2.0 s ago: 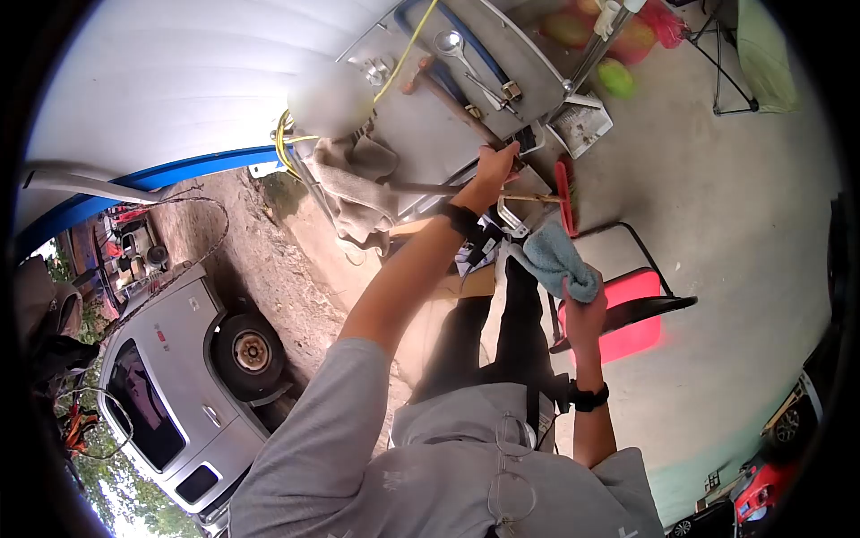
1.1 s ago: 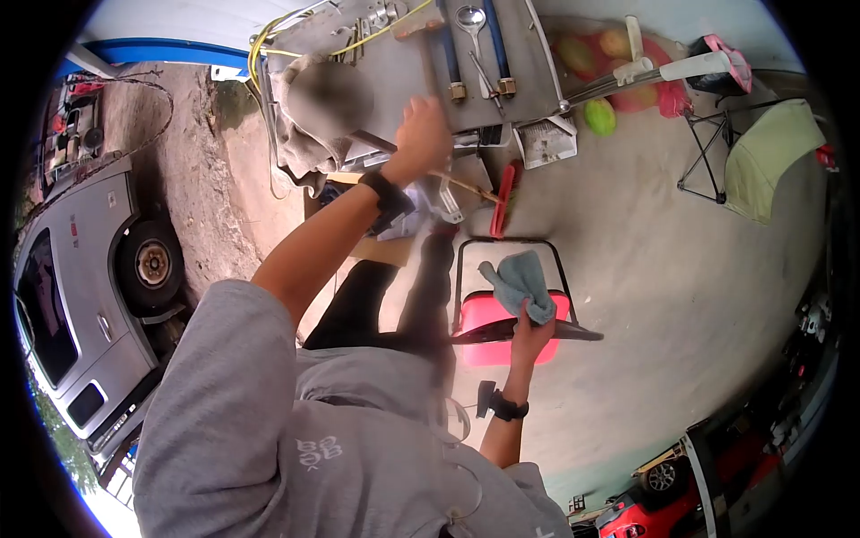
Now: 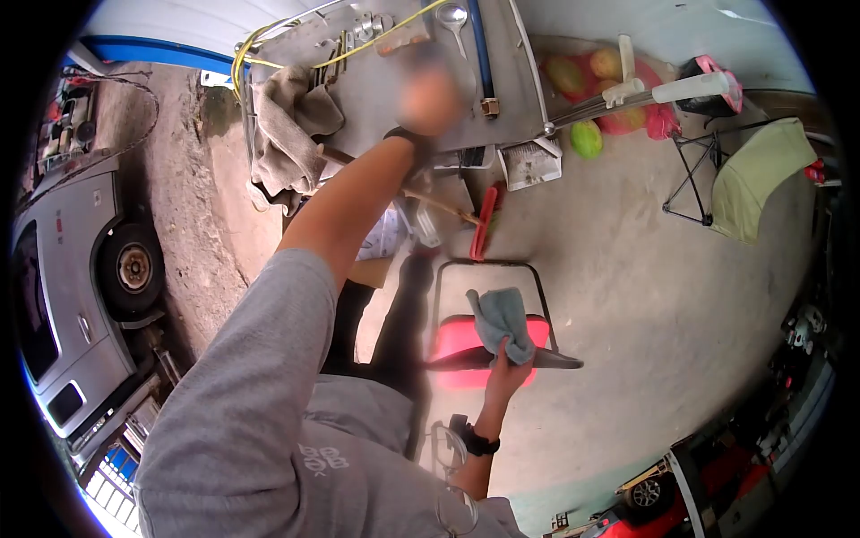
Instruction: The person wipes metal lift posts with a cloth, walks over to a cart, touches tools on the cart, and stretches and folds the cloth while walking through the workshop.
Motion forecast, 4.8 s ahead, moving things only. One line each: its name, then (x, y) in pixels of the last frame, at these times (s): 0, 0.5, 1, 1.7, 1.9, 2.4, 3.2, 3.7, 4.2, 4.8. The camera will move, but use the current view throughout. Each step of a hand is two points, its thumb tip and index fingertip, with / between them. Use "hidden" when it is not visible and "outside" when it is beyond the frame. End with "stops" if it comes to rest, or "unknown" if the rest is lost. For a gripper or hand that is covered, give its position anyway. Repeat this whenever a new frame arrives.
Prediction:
light blue cloth: (501, 321) (491, 317) (497, 317) (486, 319) (485, 311) (498, 323) (451, 370) (319, 432) outside (266, 534)
left hand: (445, 90)/(429, 71) (442, 92)/(430, 70) (458, 95)/(445, 70) (462, 98)/(456, 81) (435, 130)/(418, 96) (446, 120)/(434, 85) (424, 380)/(429, 369) (284, 439)/(282, 432) (257, 536)/(245, 532) (268, 537)/(260, 534)
right hand: (505, 338)/(518, 333) (496, 331)/(508, 327) (501, 331)/(514, 326) (489, 333)/(502, 327) (488, 327)/(503, 320) (499, 341)/(511, 332) (446, 369)/(455, 348) (344, 436)/(339, 419) outside/(247, 533) (263, 522)/(255, 522)

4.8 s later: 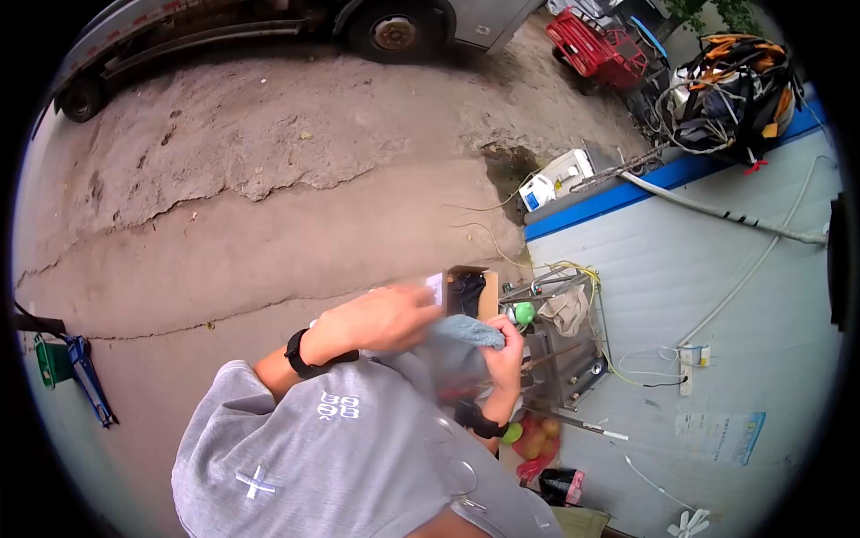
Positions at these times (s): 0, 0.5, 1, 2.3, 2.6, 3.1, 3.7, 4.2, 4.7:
light blue cloth: (460, 343) (310, 196) (130, 156) (40, 232) hidden hidden hidden hidden hidden
left hand: (418, 331)/(422, 316) (287, 208)/(291, 198) (114, 185)/(108, 173) (42, 248)/(44, 249) unknown
right hand: (473, 338)/(484, 330) (308, 189)/(314, 173) (153, 138)/(146, 125) (36, 218)/(36, 220) unknown

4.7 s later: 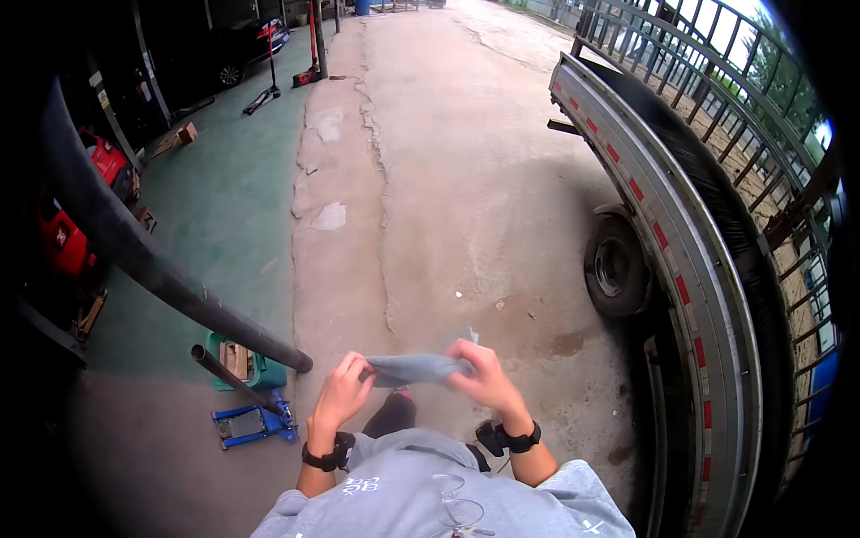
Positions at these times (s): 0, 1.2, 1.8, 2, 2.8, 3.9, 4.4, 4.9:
light blue cloth: (414, 367) (449, 104) (393, 78) (384, 67) (382, 45) (421, 31) (400, 22) (396, 27)
left hand: (373, 377)/(370, 369) (416, 106)/(412, 105) (372, 72)/(371, 70) (369, 57)/(368, 55) (370, 42)/(367, 41) (407, 25)/(406, 25) (390, 19)/(389, 19) (384, 25)/(384, 25)
right hand: (452, 371)/(454, 358) (469, 93)/(470, 93) (410, 80)/(412, 78) (405, 71)/(407, 68) (394, 48)/(393, 46) (437, 37)/(438, 37) (409, 20)/(409, 20) (408, 27)/(407, 27)

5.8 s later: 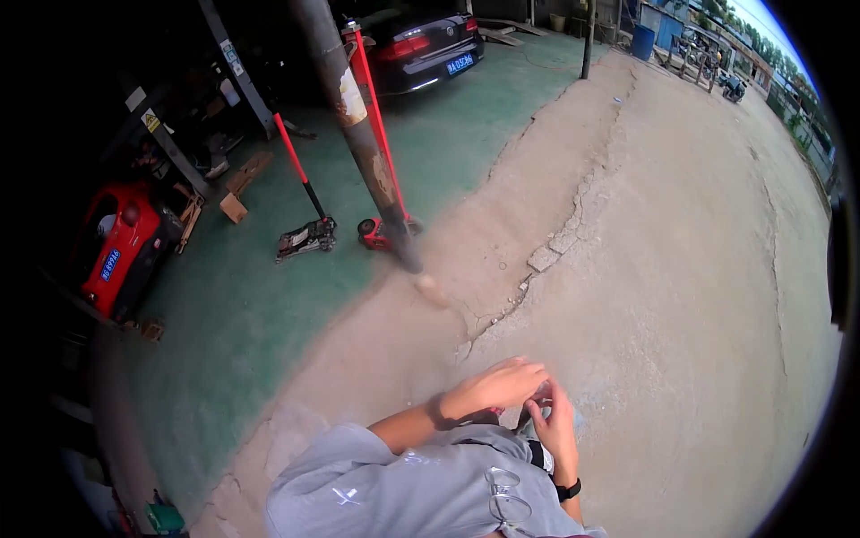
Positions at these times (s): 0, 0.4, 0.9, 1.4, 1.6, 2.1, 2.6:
light blue cloth: (548, 417) (457, 219) (582, 138) (592, 110) (567, 94) (541, 64) (513, 47)
left hand: (536, 389)/(537, 381) (490, 249)/(485, 245) (584, 125)/(582, 123) (582, 90)/(582, 91) (555, 72)/(554, 73) (523, 50)/(524, 51) (491, 39)/(490, 40)
right hand: (530, 403)/(545, 378) (501, 259)/(491, 235) (588, 138)/(588, 130) (597, 123)/(603, 123) (587, 108)/(589, 107) (565, 76)/(565, 75) (534, 51)/(532, 51)

